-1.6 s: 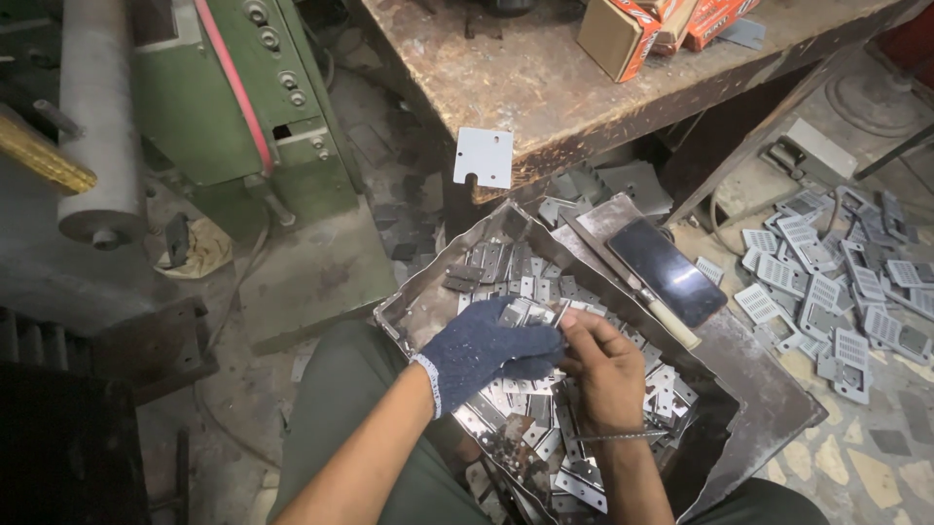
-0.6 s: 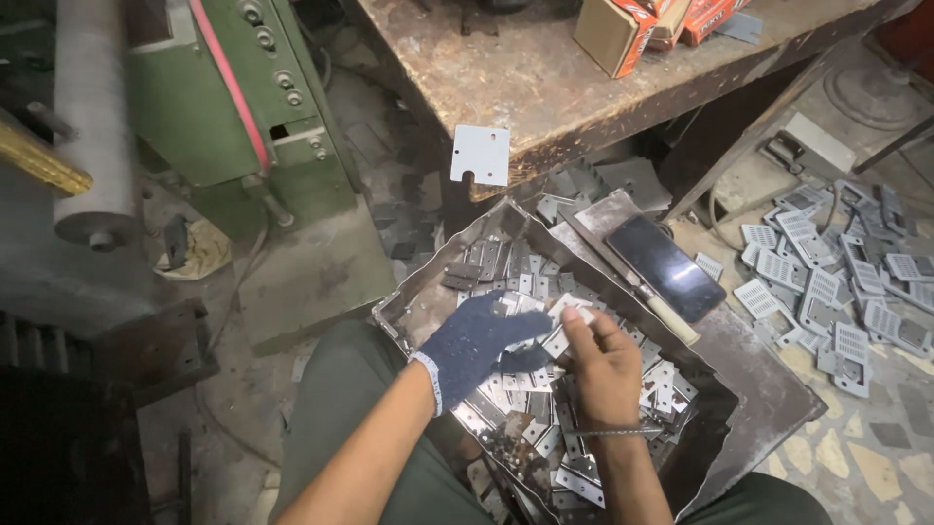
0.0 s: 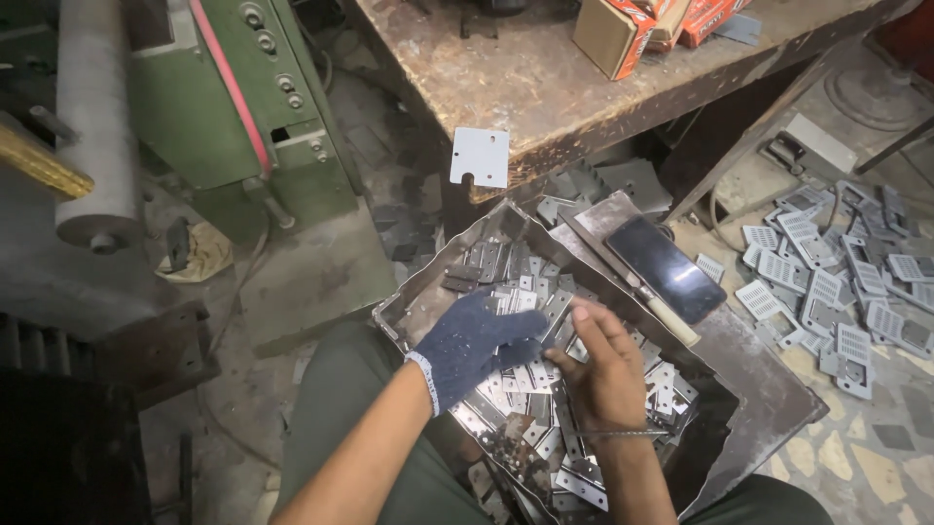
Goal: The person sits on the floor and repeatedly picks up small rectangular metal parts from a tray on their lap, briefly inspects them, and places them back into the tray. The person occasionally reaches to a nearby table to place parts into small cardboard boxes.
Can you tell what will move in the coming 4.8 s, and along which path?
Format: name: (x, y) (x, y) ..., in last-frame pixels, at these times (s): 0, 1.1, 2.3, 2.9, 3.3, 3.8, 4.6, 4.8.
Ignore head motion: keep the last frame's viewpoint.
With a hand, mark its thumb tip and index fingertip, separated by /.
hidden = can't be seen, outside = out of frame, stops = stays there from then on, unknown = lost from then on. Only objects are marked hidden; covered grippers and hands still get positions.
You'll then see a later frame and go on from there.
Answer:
bunch of opened metal hinges: (576, 335) (566, 328) (567, 321) (563, 327) (595, 328) (573, 325) hidden hidden
left hand: (529, 321)/(539, 317) (546, 327)/(556, 318) (533, 319)/(542, 320) (528, 325)/(541, 323) (519, 346)/(533, 322) (532, 327)/(542, 312) (550, 331)/(558, 328) (538, 335)/(547, 321)
right hand: (580, 318)/(577, 302) (567, 321)/(557, 312) (563, 326)/(557, 317) (579, 322)/(570, 322) (605, 317)/(607, 301) (571, 321)/(562, 315) stops

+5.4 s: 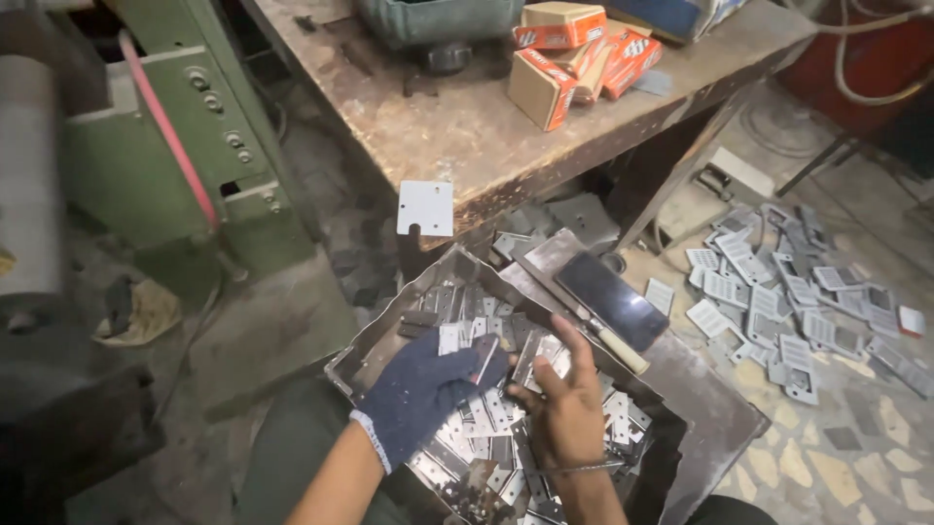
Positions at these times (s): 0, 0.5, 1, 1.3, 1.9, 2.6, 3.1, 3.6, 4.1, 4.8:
bunch of folded metal hinges: (461, 341) (475, 347) (474, 355) (477, 346) (458, 338) (457, 366) (461, 368) (464, 363) stops
bunch of opened metal hinges: (541, 360) (529, 364) (526, 361) (524, 359) (525, 368) (520, 372) (521, 372) (523, 364) stops
left hand: (472, 353)/(493, 338) (484, 355)/(497, 344) (499, 368)/(509, 361) (486, 365)/(501, 355) (478, 353)/(490, 343) (464, 347)/(483, 348) (478, 352)/(492, 356) (481, 367)/(499, 363) (493, 371)/(504, 366) (490, 362)/(501, 365)
right hand: (542, 358)/(549, 325) (518, 358)/(513, 352) (516, 357)/(505, 351) (538, 348)/(519, 350) (532, 361)/(529, 345) (528, 354)/(521, 354) stops

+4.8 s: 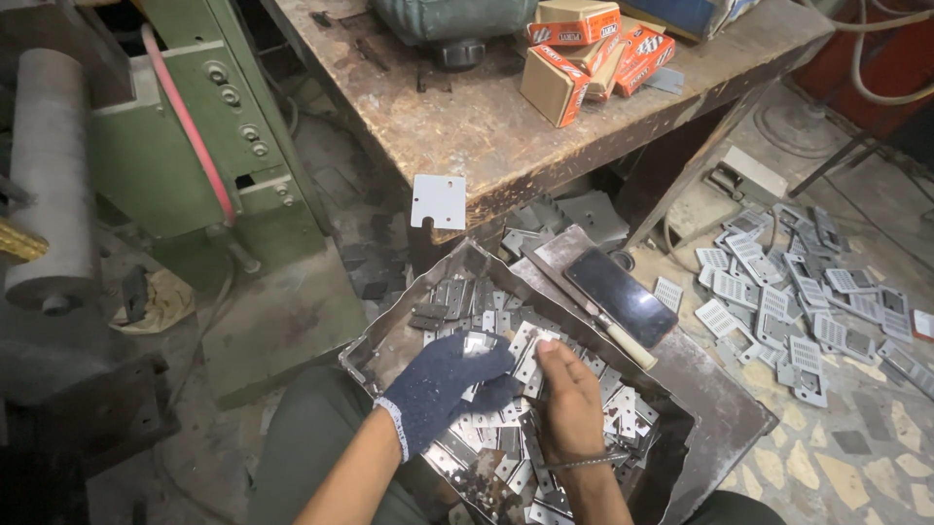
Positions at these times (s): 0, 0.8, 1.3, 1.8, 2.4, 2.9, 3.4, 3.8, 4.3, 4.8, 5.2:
left hand: (504, 353)/(514, 357) (499, 354)/(507, 346) (512, 364)/(517, 354) (498, 350)/(508, 341) (486, 340)/(496, 330) (506, 354)/(515, 345) (511, 359)/(521, 351) (509, 355)/(518, 350) (514, 361)/(525, 349) (503, 356)/(512, 353) (500, 343)/(505, 343)
right hand: (544, 347)/(528, 344) (529, 353)/(526, 346) (526, 354)/(523, 347) (542, 347)/(527, 348) (543, 354)/(547, 330) (522, 355)/(518, 345) (525, 354)/(521, 345) (526, 353)/(520, 346) (523, 359)/(517, 346) (530, 359)/(519, 349) (537, 346)/(523, 354)

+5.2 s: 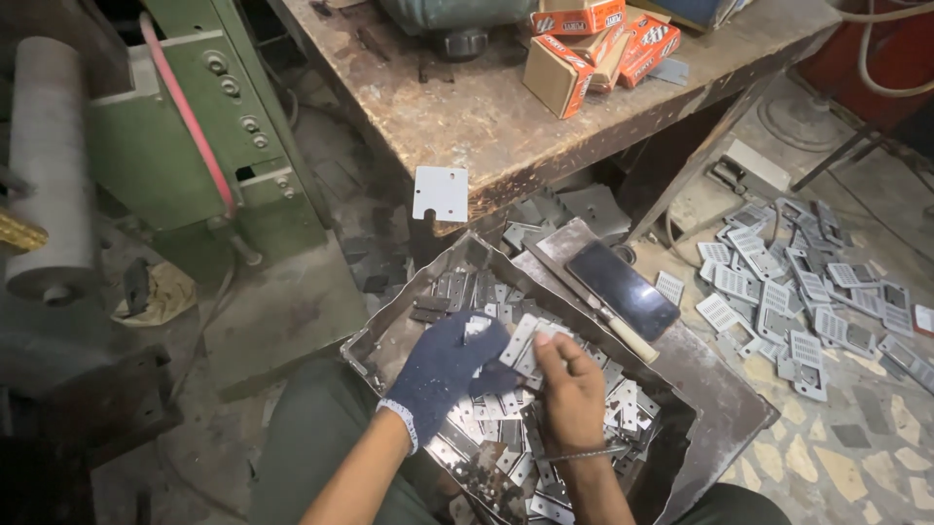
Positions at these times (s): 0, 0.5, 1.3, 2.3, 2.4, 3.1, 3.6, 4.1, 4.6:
bunch of folded metal hinges: (477, 327) (438, 308) (470, 324) (477, 330) (481, 328) (503, 350) (497, 344) (494, 342) (508, 339)
bunch of opened metal hinges: (533, 347) (524, 345) (552, 352) (557, 331) (552, 332) (538, 357) (531, 355) (525, 355) (536, 350)
left hand: (502, 337)/(507, 336) (452, 323)/(456, 298) (482, 331)/(495, 327) (485, 343)/(501, 327) (484, 341)/(497, 320) (491, 374)/(505, 351) (510, 360)/(524, 359) (498, 352)/(509, 356) (488, 343)/(500, 327)
right hand: (539, 339)/(526, 347) (523, 352)/(530, 325) (555, 350)/(564, 321) (567, 334)/(561, 340) (568, 337)/(566, 334) (525, 349)/(523, 333) (532, 345)/(522, 333) (543, 342)/(525, 337) (544, 342)/(541, 323)

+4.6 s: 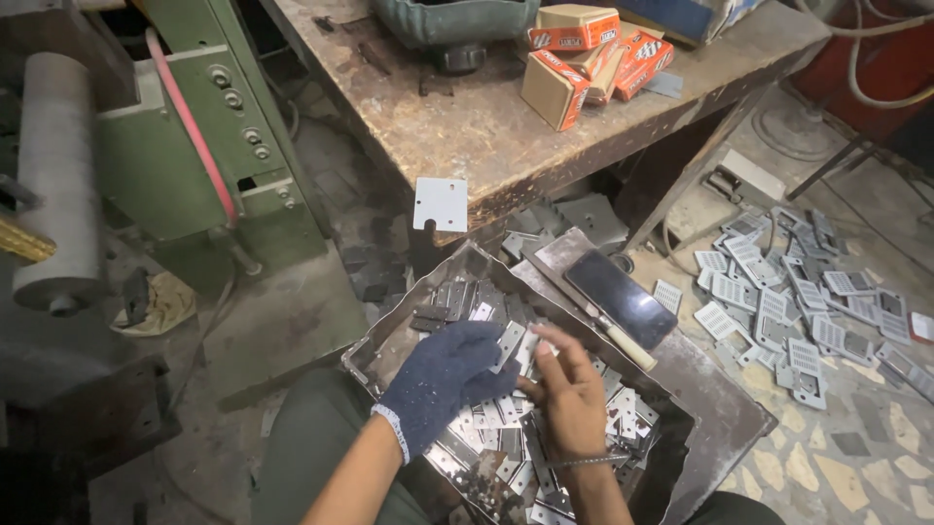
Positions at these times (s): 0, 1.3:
right hand: (544, 348)/(541, 329) (526, 356)/(527, 349)

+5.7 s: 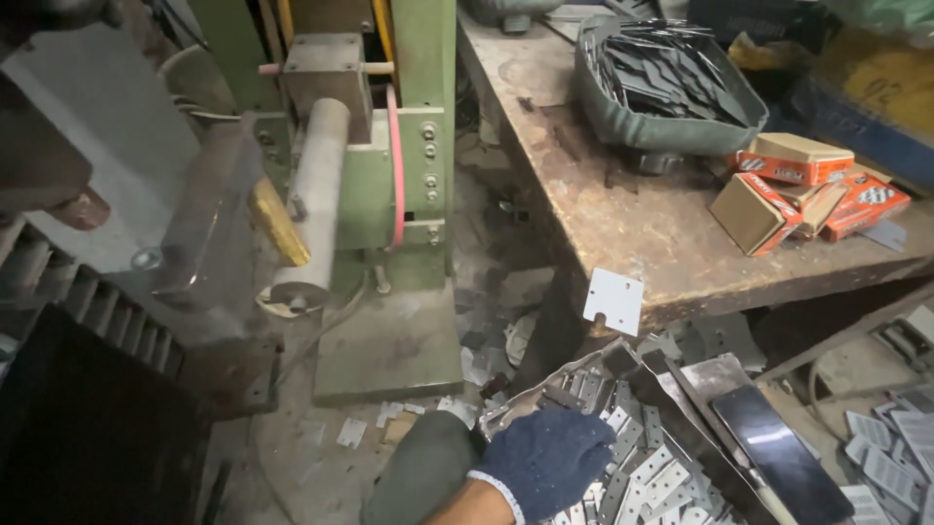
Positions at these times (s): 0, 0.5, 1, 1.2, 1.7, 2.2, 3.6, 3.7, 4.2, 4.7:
small orange and brown cardboard box: (754, 213) (754, 213) (754, 213) (754, 213) (765, 203) (753, 319) outside outside outside (630, 518)
left hand: (605, 455)/(600, 448) (605, 456)/(604, 446) (606, 454)/(605, 444) (605, 442)/(605, 431) (604, 415)/(602, 402) (596, 392)/(593, 382) outside/(630, 483) (619, 504)/(621, 456) (624, 476)/(618, 443) (596, 487)/(612, 453)

